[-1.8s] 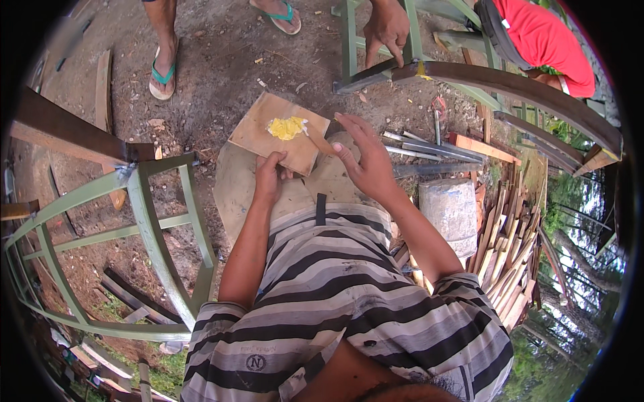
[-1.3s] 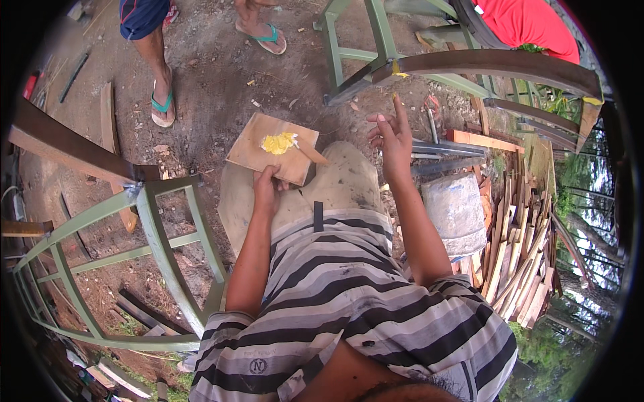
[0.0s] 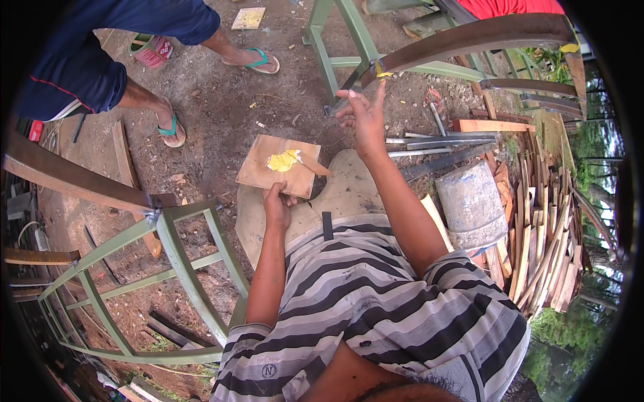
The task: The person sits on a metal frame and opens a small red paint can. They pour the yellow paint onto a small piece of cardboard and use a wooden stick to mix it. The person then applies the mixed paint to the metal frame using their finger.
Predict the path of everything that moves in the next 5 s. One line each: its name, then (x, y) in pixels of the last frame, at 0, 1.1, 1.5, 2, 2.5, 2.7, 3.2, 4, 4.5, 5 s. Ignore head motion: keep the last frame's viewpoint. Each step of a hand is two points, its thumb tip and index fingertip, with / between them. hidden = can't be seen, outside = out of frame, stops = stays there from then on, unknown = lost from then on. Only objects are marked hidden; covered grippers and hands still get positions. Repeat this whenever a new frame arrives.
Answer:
square brown mixing board: (280, 166) (282, 163) (282, 163) (286, 165) (281, 161) (281, 161) (254, 162) (242, 177) (240, 175) (251, 172)
flat wooden mixing stick: (314, 166) (308, 192) (308, 192) (324, 168) (315, 160) (313, 164) (288, 161) (274, 176) (274, 173) (284, 176)
left hand: (283, 181)/(287, 185) (296, 184)/(300, 184) (296, 183)/(302, 187) (295, 182)/(300, 187) (289, 176)/(295, 181) (285, 176)/(289, 176) (259, 178)/(265, 182) (247, 189)/(253, 195) (248, 185)/(253, 190) (265, 180)/(269, 184)
right hand: (351, 93)/(382, 83) (293, 177)/(290, 149) (295, 179)/(291, 156) (310, 180)/(305, 162) (315, 160)/(303, 136) (339, 153)/(329, 113) (571, 204)/(591, 160) (386, 103)/(363, 53) (389, 168)/(366, 121) (409, 180)/(400, 139)

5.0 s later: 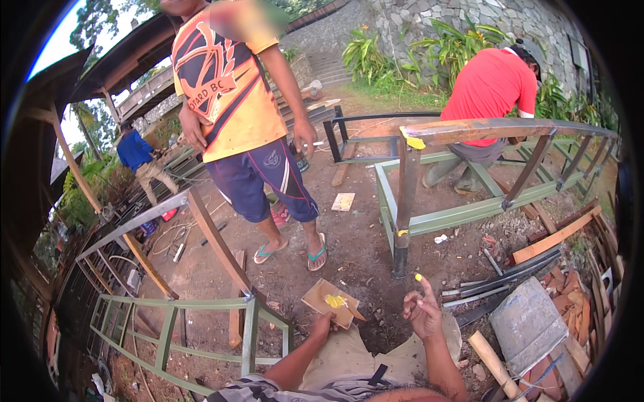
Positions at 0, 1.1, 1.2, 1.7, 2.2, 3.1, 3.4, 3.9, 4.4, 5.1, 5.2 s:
square brown mixing board: (331, 303) (298, 285) (275, 267) (233, 145) (301, 87) (350, 89) (362, 93) (373, 126) (412, 184) (438, 208) (438, 209)
flat wooden mixing stick: (354, 312) (348, 274) (333, 252) (282, 124) (333, 79) (356, 96) (358, 103) (367, 137) (393, 189) (423, 199) (424, 200)
left hand: (339, 311)/(342, 315) (291, 309)/(310, 317) (263, 292)/(287, 299) (223, 154)/(242, 161) (297, 88)/(307, 96) (336, 90)/(342, 97) (347, 92)/(354, 99) (361, 124)/(364, 130) (404, 170)/(413, 178) (435, 186)/(440, 198) (434, 182)/(440, 193)
right hand: (424, 299)/(425, 274) (437, 272)/(433, 261) (381, 225)/(408, 202) (269, 104)/(293, 55) (326, 62)/(339, 38) (346, 45)/(371, 37) (325, 48)/(349, 40) (273, 91)/(279, 93) (322, 142)/(328, 161) (380, 242)/(390, 260) (383, 247)/(390, 265)

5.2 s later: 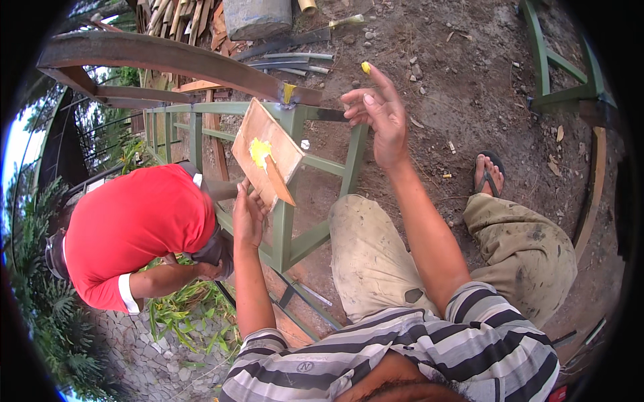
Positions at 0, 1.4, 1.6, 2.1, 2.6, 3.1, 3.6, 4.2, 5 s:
left hand: (239, 184)/(254, 176) (250, 204)/(258, 193) (250, 203)/(259, 198) (252, 202)/(263, 197) stops
right hand: (364, 97)/(365, 68) (313, 135)/(327, 102) (309, 136)/(324, 102) (294, 140)/(319, 102) (313, 127)/(330, 99) (301, 135)/(321, 101) (297, 138)/(312, 103) (293, 136)/(300, 103) (314, 127)/(320, 102)

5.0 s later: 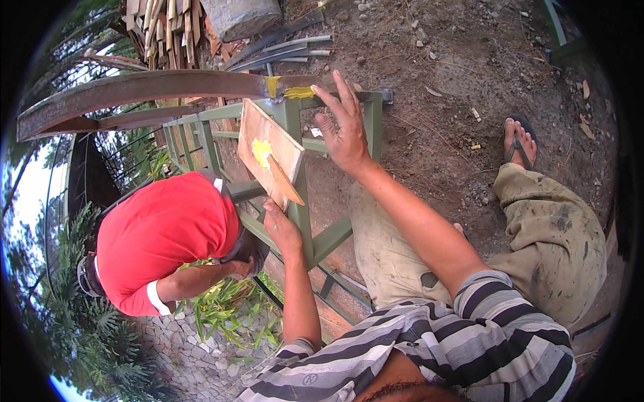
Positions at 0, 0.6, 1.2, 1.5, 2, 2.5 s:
right hand: (313, 115)/(315, 88) (307, 121)/(312, 87) (296, 125)/(287, 96) (295, 123)/(289, 93) (293, 124)/(294, 98) (290, 125)/(290, 94)

